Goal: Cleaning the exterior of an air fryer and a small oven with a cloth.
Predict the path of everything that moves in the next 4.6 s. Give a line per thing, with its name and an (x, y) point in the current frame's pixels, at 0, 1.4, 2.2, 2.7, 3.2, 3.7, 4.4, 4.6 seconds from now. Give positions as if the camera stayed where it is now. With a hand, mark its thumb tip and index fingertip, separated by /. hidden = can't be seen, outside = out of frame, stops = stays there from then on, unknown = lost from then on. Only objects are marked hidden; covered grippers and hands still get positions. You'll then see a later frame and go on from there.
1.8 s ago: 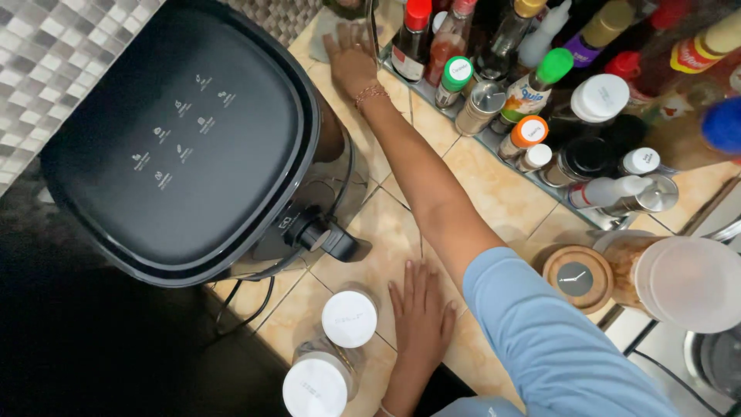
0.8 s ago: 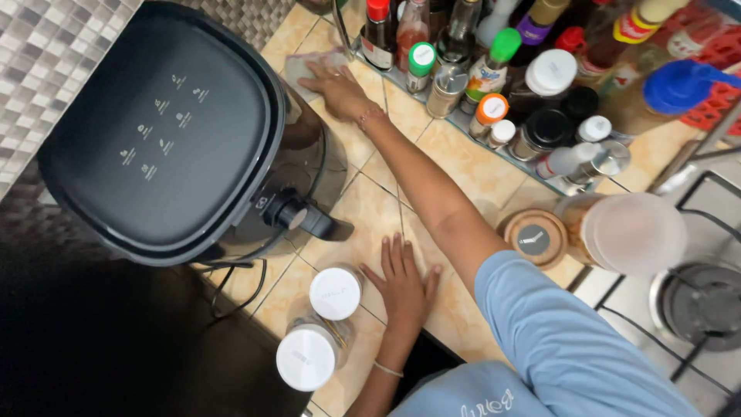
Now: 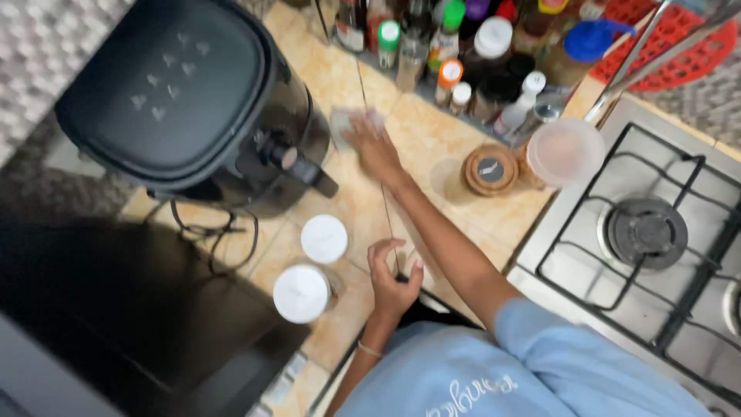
grey and purple cloth: (353, 127) (477, 239) (496, 232) stops
jar with wooden lid: (483, 173) (480, 169) (361, 74) outside hidden hidden outside outside
small clear jar with white lid: (325, 239) (325, 239) (325, 239) (325, 239) (325, 239) (325, 239) (362, 59) (322, 39)
large clear jar with white lid: (306, 292) (306, 292) (306, 292) (306, 292) (306, 292) (306, 292) (358, 256) (370, 244)
left hand: (417, 260)/(397, 243) (490, 188)/(451, 145) (414, 277)/(397, 256) (394, 282)/(381, 268) (369, 302)/(348, 303) (351, 290)/(298, 321) (392, 273)/(335, 260) (403, 263)/(345, 243)
right hand: (369, 152)/(341, 134) (486, 250)/(491, 223) (354, 114)/(383, 66) (280, 43)/outside (321, 19)/(324, 16) (348, 251)/(328, 200) (357, 84)/(384, 36) (321, 66)/(345, 17)

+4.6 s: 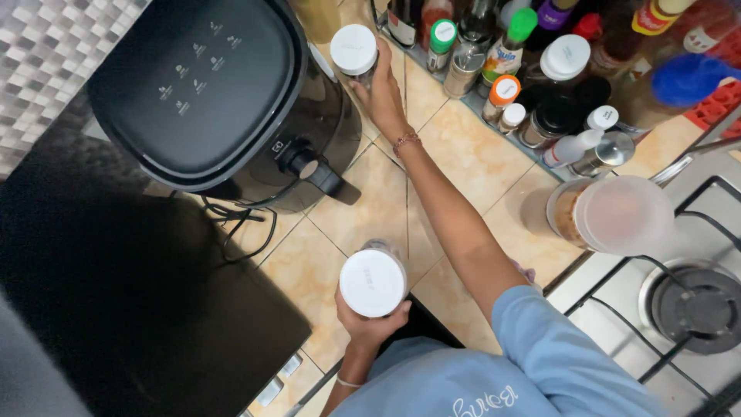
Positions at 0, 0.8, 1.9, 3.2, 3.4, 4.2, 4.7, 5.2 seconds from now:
grey and purple cloth: (524, 276) (524, 276) (524, 276) (524, 276) (524, 276) (524, 276) (524, 276) (479, 197)
small clear jar with white lid: (355, 56) (361, 75) (361, 75) (361, 75) (361, 75) (361, 75) (361, 75) hidden
large clear jar with white lid: (373, 279) (428, 150) (338, 22) (357, 42) stops
translucent plastic tub of orange snacks: (614, 214) (614, 214) (614, 214) (614, 214) (634, 219) (433, 115) (366, 67) (366, 67)
clear plastic tub with pale contents: (544, 211) (544, 211) (544, 211) (544, 211) (562, 216) (388, 108) (389, 115) (389, 115)
left hand: (406, 302)/(349, 272) (407, 197)/(388, 167) (362, 241)/(334, 238) (565, 249)/(546, 174) (580, 247)/(559, 185) (422, 132)/(358, 118) (417, 205)/(388, 182) (432, 231)/(410, 215)
right hand: (351, 83)/(381, 35) (412, 215)/(423, 140) (339, 79)/outside (581, 253)/(719, 212) (580, 238)/(670, 216) (414, 148)/(454, 96) (454, 181)/(479, 118) (456, 226)/(470, 192)

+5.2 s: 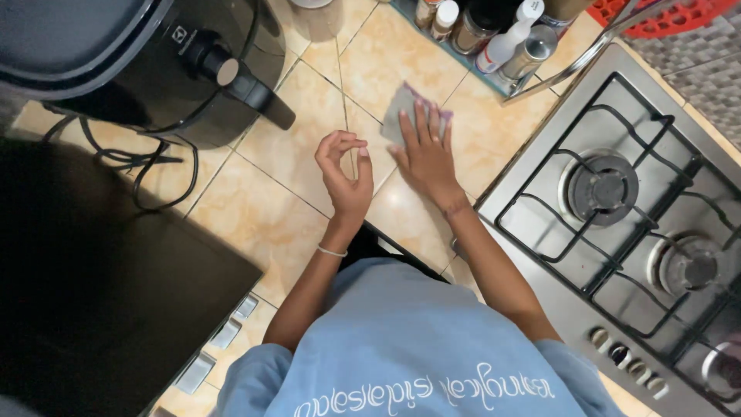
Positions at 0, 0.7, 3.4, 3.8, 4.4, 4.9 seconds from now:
grey and purple cloth: (413, 117) (270, 168) hidden outside outside outside
left hand: (364, 151)/(338, 132) (284, 253)/(265, 255) (146, 116)/(40, 56) (153, 109)/(33, 61) (140, 111)/(32, 54) (168, 117)/(46, 89)
right hand: (391, 150)/(404, 112) (274, 220)/(261, 172) unknown

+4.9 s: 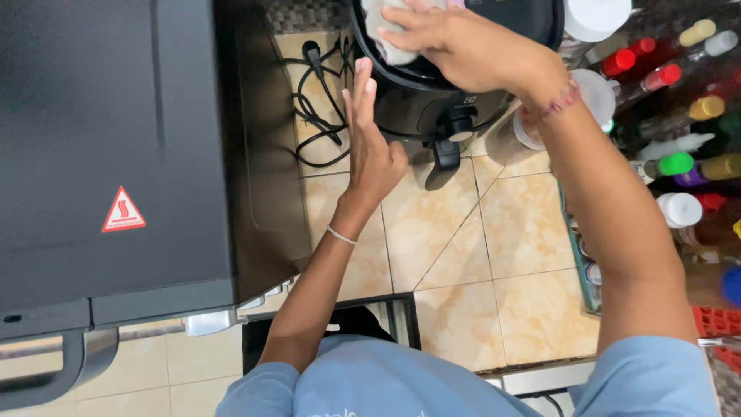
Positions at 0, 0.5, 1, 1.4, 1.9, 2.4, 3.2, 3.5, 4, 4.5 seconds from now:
grey and purple cloth: (397, 25) (389, 86) (332, 30) outside (323, 56) (352, 67) (369, 64) (351, 83) (326, 35) (320, 8)
left hand: (386, 133)/(374, 81) (373, 168)/(343, 136) (364, 187)/(345, 175) (358, 202)/(343, 191) (357, 202)/(343, 191) (372, 190)/(356, 176) (366, 185)/(351, 171) (362, 183)/(344, 169) (372, 158)/(333, 119) (390, 166)/(359, 126)
right hand: (428, 49)/(380, 29) (392, 136)/(373, 101) (335, 93)/(329, 51) (320, 58)/(304, 4) (339, 109)/(324, 73) (346, 118)/(331, 70) (351, 119)/(339, 77) (341, 125)/(328, 82) (315, 90)/(319, 43) (299, 80)/(319, 27)

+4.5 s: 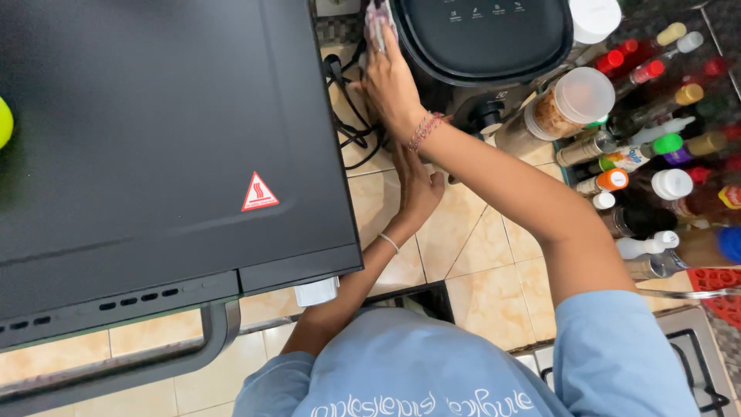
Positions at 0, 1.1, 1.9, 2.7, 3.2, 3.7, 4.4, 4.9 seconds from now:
grey and purple cloth: (377, 23) (505, 88) hidden (484, 121) (466, 146) (462, 147) (477, 155) (596, 70)
left hand: (435, 172)/(407, 134) (430, 176)/(407, 143) (445, 127)/(420, 95) (452, 89)/(440, 53) (458, 94)/(444, 54) (456, 96)/(440, 54) (458, 104)/(438, 62) (462, 356)/(474, 311)
right hand: (351, 91)/(374, 42) (491, 124)/(495, 95) (537, 41)/(537, 30) (467, 145)/(477, 126) (464, 170)/(465, 157) (454, 171)/(465, 152) (473, 158)/(475, 152) (584, 86)/(592, 64)

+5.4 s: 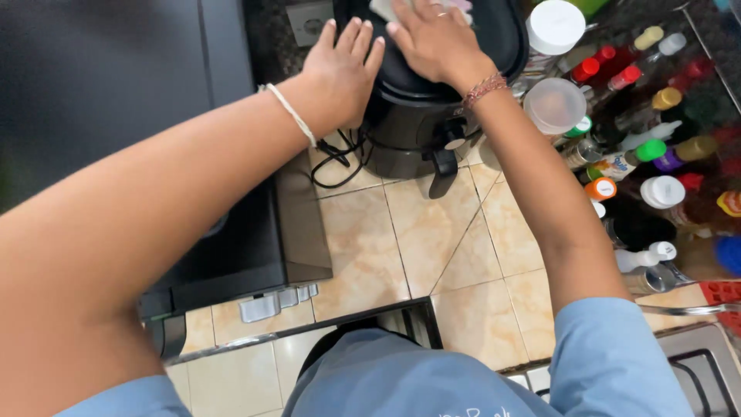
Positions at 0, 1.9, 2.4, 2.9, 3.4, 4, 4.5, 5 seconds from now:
grey and purple cloth: (419, 10) (427, 83) (490, 53) (487, 87) (457, 124) (445, 163) (444, 148) (437, 149)
right hand: (393, 34)/outside (433, 125)/(408, 101) (471, 81)/(495, 51) (464, 119)/(470, 94) (451, 160)/(444, 144) (459, 171)/(468, 162) (437, 159)/(446, 146) (426, 169)/(424, 157)

